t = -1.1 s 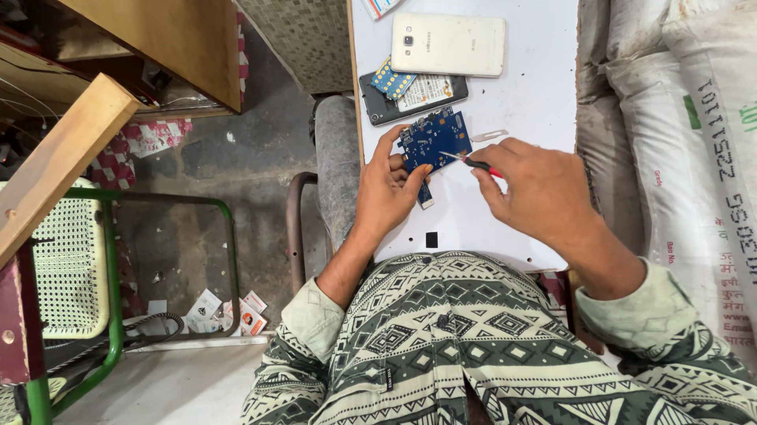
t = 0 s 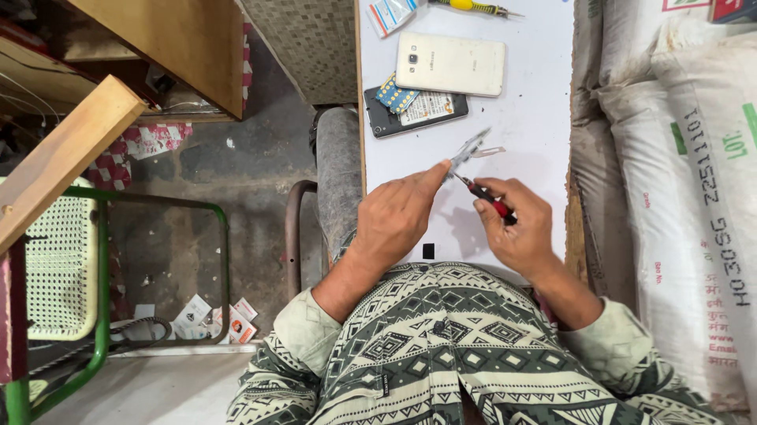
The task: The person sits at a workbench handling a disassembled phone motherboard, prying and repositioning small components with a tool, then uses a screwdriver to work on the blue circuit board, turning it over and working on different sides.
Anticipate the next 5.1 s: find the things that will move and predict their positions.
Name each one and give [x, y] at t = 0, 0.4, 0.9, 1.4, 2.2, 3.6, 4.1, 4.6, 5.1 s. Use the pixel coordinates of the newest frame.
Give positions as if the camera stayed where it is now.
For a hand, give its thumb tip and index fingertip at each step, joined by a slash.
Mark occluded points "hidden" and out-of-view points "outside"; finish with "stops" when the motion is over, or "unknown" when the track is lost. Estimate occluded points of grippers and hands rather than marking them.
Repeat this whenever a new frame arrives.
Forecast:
blue circuit board: [466, 153] [466, 175] [481, 193] [466, 187] [458, 187] [454, 218] [453, 214] stops
red and black screwdriver: [485, 196] [486, 203] [487, 212] [488, 220] hidden [508, 203] [507, 205] stops
left hand: [429, 186]/[443, 161] [431, 198]/[450, 185] [448, 214]/[463, 206] [433, 201]/[444, 191] [424, 199]/[433, 191] [436, 221]/[430, 213] [419, 212]/[431, 206] [422, 218]/[437, 201] [419, 224]/[442, 204]
right hand: [476, 196]/[478, 182] [475, 207]/[470, 193] [481, 210]/[476, 194] [477, 217]/[466, 211] [472, 216]/[461, 215] [489, 204]/[487, 172] [494, 191]/[484, 168] [497, 183]/[481, 168] [499, 180]/[478, 168]

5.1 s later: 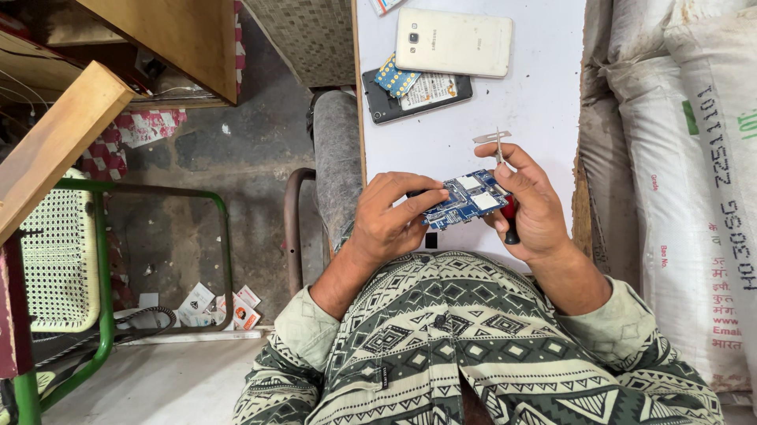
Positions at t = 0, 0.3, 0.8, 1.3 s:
blue circuit board: [459, 199] [459, 199] [453, 179] [439, 165]
left hand: [420, 212]/[443, 192] [424, 214]/[446, 194] [422, 193]/[430, 179] [427, 189]/[428, 178]
right hand: [503, 166]/[481, 153] [502, 166]/[480, 155] [504, 162]/[478, 152] [482, 175]/[485, 144]

